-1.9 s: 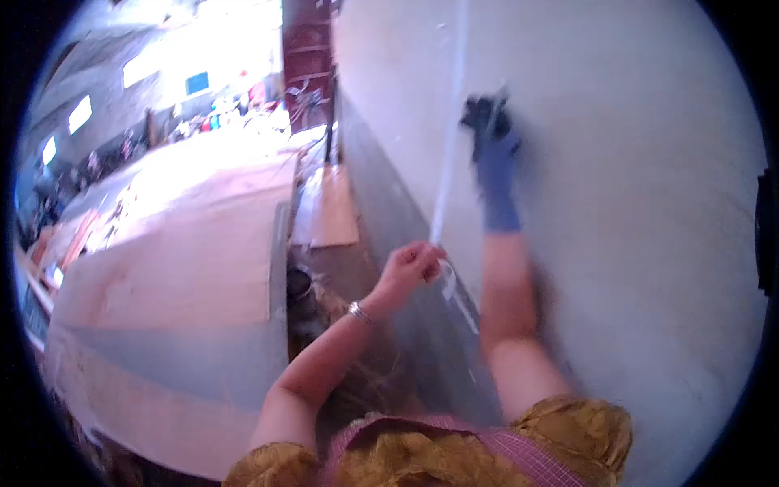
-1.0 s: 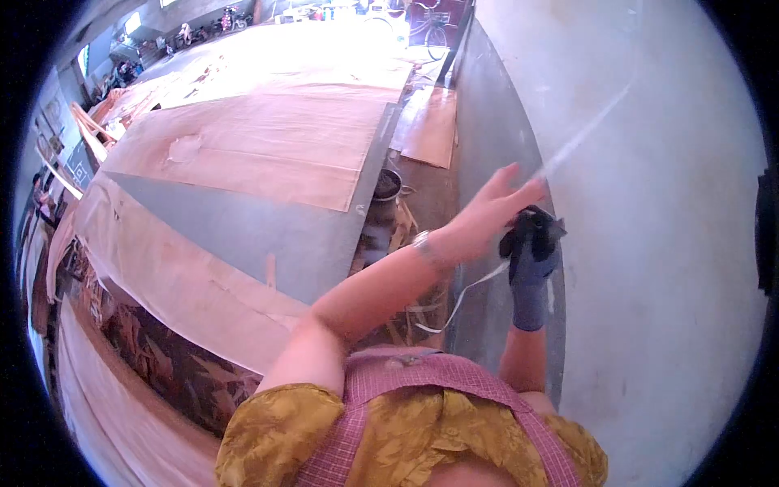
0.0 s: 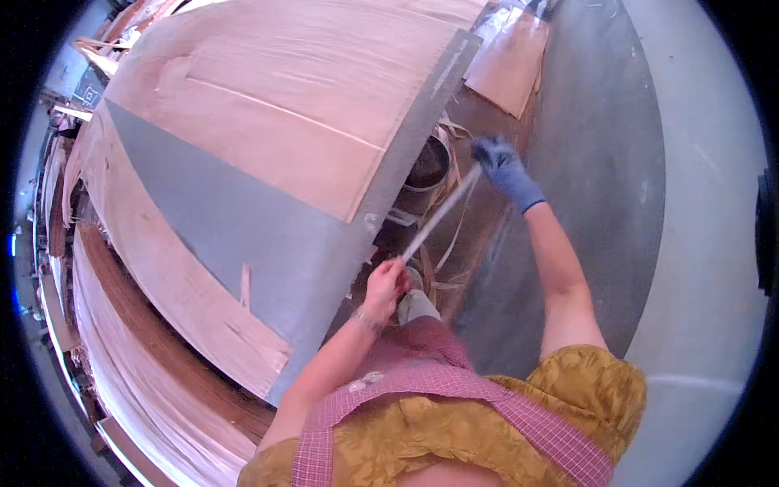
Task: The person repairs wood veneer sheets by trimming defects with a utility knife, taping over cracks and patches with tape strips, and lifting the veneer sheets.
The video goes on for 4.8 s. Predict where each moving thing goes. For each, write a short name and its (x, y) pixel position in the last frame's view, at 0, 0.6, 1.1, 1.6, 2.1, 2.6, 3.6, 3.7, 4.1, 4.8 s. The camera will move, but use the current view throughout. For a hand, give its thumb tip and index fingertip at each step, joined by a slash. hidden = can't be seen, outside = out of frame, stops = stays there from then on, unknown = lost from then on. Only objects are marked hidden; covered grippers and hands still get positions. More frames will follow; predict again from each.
utility knife: hidden (452, 158) (452, 154) (449, 171) (444, 190) (439, 210) (443, 144) (448, 148) (464, 160) (502, 191)
long white tape strip: (441, 213) (426, 179) (393, 272) (348, 374) (365, 344) (448, 226) (389, 247) (367, 308) (356, 303) (377, 315)
left hand: (399, 258)/(402, 260) (416, 172)/(417, 178) (355, 358)/(353, 361) (341, 366)/(334, 363) (332, 365)/(323, 354) (429, 222)/(426, 226) (358, 342)/(348, 346) (351, 366)/(342, 370) (361, 340)/(362, 341) (304, 387)/(300, 387)
right hand: (480, 161)/(478, 148) (437, 162)/(439, 157) (437, 159)/(438, 158) (351, 365)/(345, 359) (402, 320)/(396, 314) (448, 215)/(440, 211) (440, 154)/(447, 149) (436, 156)/(444, 151) (359, 327)/(351, 324) (469, 202)/(472, 196)

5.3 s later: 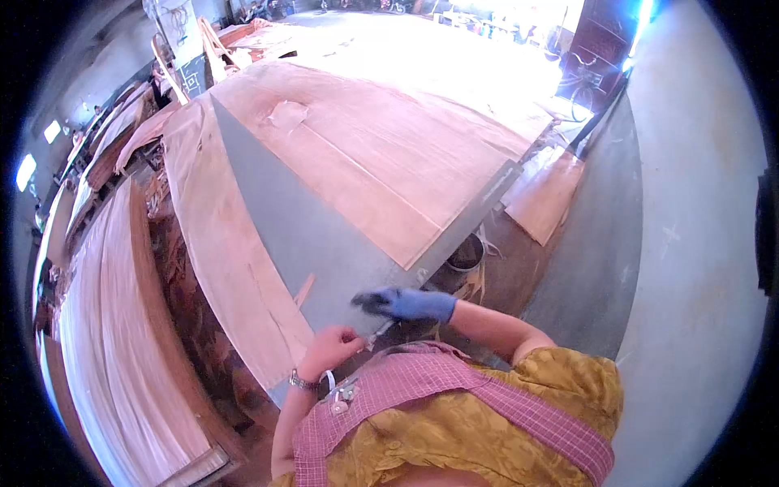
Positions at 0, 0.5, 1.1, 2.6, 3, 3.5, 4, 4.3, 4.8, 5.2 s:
utility knife: (369, 302) (343, 338) (368, 323) (280, 285) (288, 300) (301, 300) (301, 309) (274, 272) (264, 260) (269, 261)
long white tape strip: (377, 334) (337, 359) (326, 353) (291, 296) (284, 315) (295, 314) (297, 312) (305, 289) stops
left hand: (361, 343)/(355, 345) (323, 365)/(325, 366) (295, 374)/(295, 376) (324, 350)/(308, 341) (301, 343)/(289, 336) (280, 326)/(272, 322) (298, 326)/(281, 318) (297, 327)/(280, 316) (260, 280)/(249, 270) (269, 280)/(258, 272)
right hand: (380, 309)/(366, 297) (349, 348)/(347, 347) (359, 328)/(362, 325) (280, 291)/(283, 294) (284, 309)/(289, 312) (297, 311)/(305, 312) (303, 308)/(306, 304) (273, 276)/(276, 276) (263, 268)/(268, 271) (267, 264)/(265, 259)

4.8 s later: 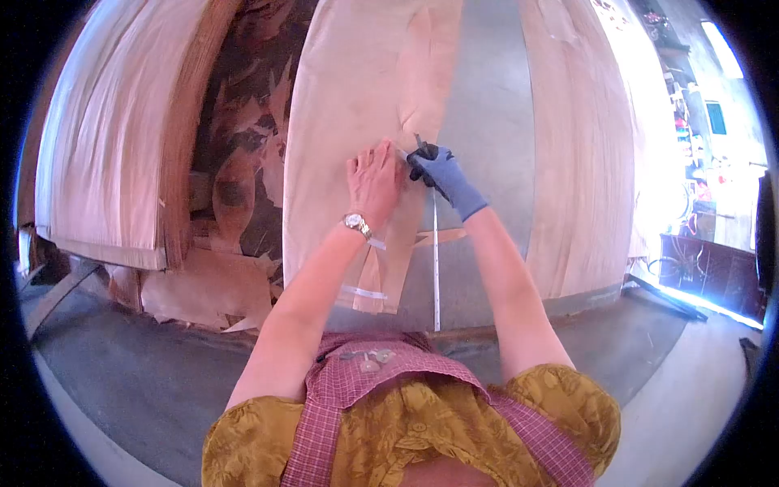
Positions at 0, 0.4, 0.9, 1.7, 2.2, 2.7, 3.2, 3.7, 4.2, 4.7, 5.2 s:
utility knife: (422, 147) (426, 156) (429, 176) (437, 154) (380, 275) (278, 17) outside (415, 16) (417, 46) (401, 66) (428, 58)
long white tape strip: (435, 225) (439, 236) (422, 225) (442, 254) (306, 282) (216, 76) outside (384, 16) (389, 39) (371, 55) (372, 52)
small veneer sliver: (441, 236) (441, 236) (441, 236) hidden hidden (315, 166) hidden hidden hidden hidden hidden
left hand: (397, 172)/(394, 144) (404, 177)/(400, 152) (395, 178)/(399, 148) (412, 155)/(416, 123) (365, 180)/(399, 166) (261, 113)/(292, 130) (274, 45)/(282, 36) outside (413, 3)/(432, 11) (417, 30)/(434, 34) (381, 52)/(401, 53)
right hand: (412, 157)/(412, 163) (420, 156)/(424, 147) (419, 170)/(422, 170) (428, 154)/(431, 154) (411, 178)/(417, 167) outside outside (425, 6)/(420, 9) (420, 36)/(413, 40) (410, 54)/(402, 57) (441, 48)/(444, 53)

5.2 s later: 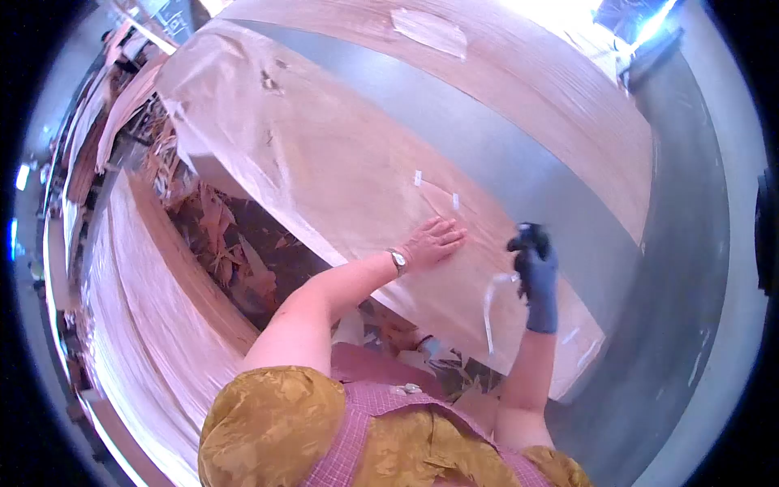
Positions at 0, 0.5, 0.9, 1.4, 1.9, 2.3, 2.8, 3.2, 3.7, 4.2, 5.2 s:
utility knife: (528, 253) (406, 247) (191, 217) (278, 150) (282, 153) (272, 149) (270, 83) (276, 89) (274, 86) (269, 100) (254, 98)
long white tape strip: (493, 290) (389, 229) (186, 250) (254, 171) (271, 153) (255, 160) (246, 108) (250, 116) (247, 115) (258, 107) (237, 111)
left hand: (450, 254)/(463, 239) (409, 226)/(417, 201) (251, 146)/(249, 130) (264, 87)/(267, 79) (269, 83)/(268, 79) (266, 78)/(266, 71) (264, 75)/(266, 70) (267, 78)/(272, 72) (265, 78)/(271, 72) (263, 78)/(270, 74) (252, 81)/(258, 61)
right hand: (525, 237)/(523, 232) (394, 246)/(391, 227) (189, 225)/(188, 216) (270, 145)/(271, 149) (278, 148)/(279, 150) (272, 141)/(274, 146) (268, 76)/(271, 79) (274, 82)/(277, 85) (275, 77)/(277, 81) (266, 94)/(269, 97) (259, 84)/(262, 88)

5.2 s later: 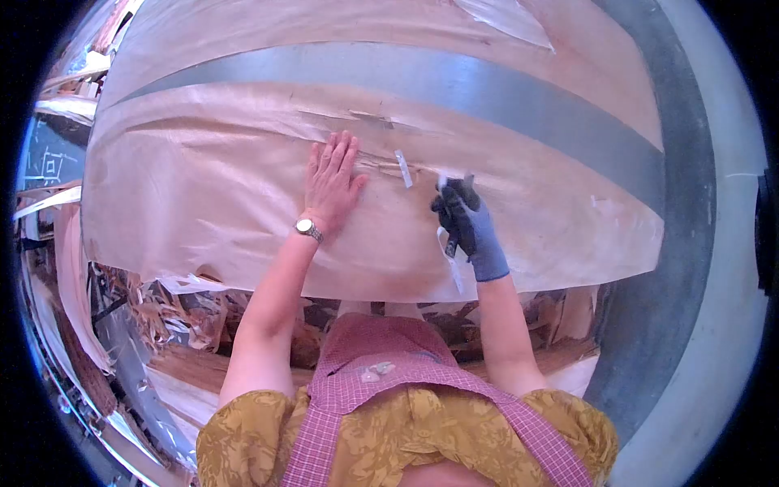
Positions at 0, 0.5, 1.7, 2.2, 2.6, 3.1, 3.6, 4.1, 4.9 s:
utility knife: (459, 217) (433, 190) (552, 401) (523, 371) (556, 355) (570, 350) (580, 346) (589, 343) (661, 452)
long white tape strip: (447, 250) (435, 254) (544, 375) (524, 359) (558, 348) (575, 344) (592, 340) (609, 336) (531, 425)
long ragged veneer offcut: hidden hidden hidden (523, 264) (523, 264) (523, 264) (520, 269) (585, 316) (625, 372)
left hand: (363, 176)/(354, 136) (360, 166)/(357, 133) (345, 151)/(340, 128) (555, 281)/(566, 266) (604, 307)/(617, 295) (600, 288)/(607, 264) (612, 274)/(611, 250) (615, 289)/(630, 267) (616, 389)/(624, 378)
right hand: (448, 190)/(440, 190) (414, 177)/(411, 179) (566, 395)/(565, 391) (521, 371)/(521, 367) (560, 352)/(559, 347) (504, 305)/(503, 303) (509, 279)/(508, 276) (593, 340)/(592, 331) (666, 435)/(690, 417)

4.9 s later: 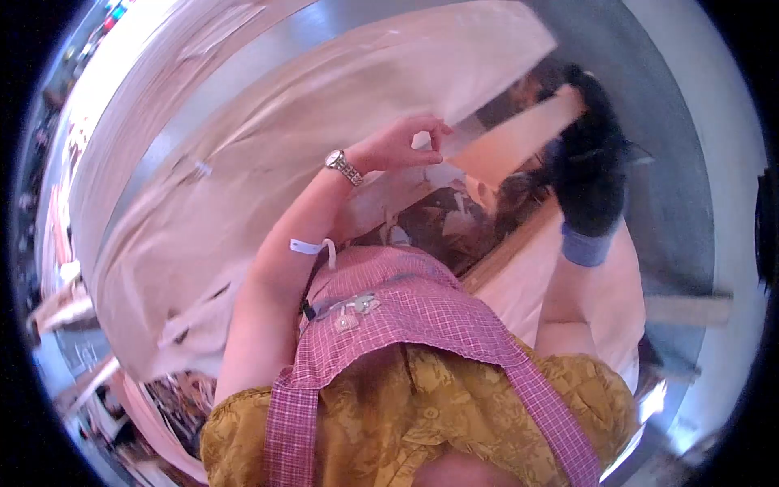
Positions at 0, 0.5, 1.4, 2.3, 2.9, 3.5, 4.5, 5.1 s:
utility knife: (602, 168) (541, 117) (491, 73) (252, 141) (231, 97) (198, 124) (197, 154) (178, 152)
long white tape strip: (312, 247) (334, 286) (288, 287) (149, 333) (177, 253) (182, 258) (188, 272) (191, 277)
long ragged veneer offcut: (505, 149) (456, 149) (360, 180) (255, 231) (197, 137) (205, 155) (203, 162) (194, 171)
left hand: (438, 163)/(434, 145) (425, 161)/(422, 106) (368, 160)/(351, 155) (167, 242)/(170, 238) (153, 169)/(150, 163) (169, 179)/(167, 175) (177, 177)/(160, 176) (170, 189)/(148, 191)
right hand: (560, 135)/(577, 78) (532, 84)/(513, 56) (486, 83)/(472, 69) (252, 159)/(254, 151) (223, 103)/(216, 100) (196, 139)/(191, 127) (194, 168)/(191, 145) (177, 162)/(175, 154)

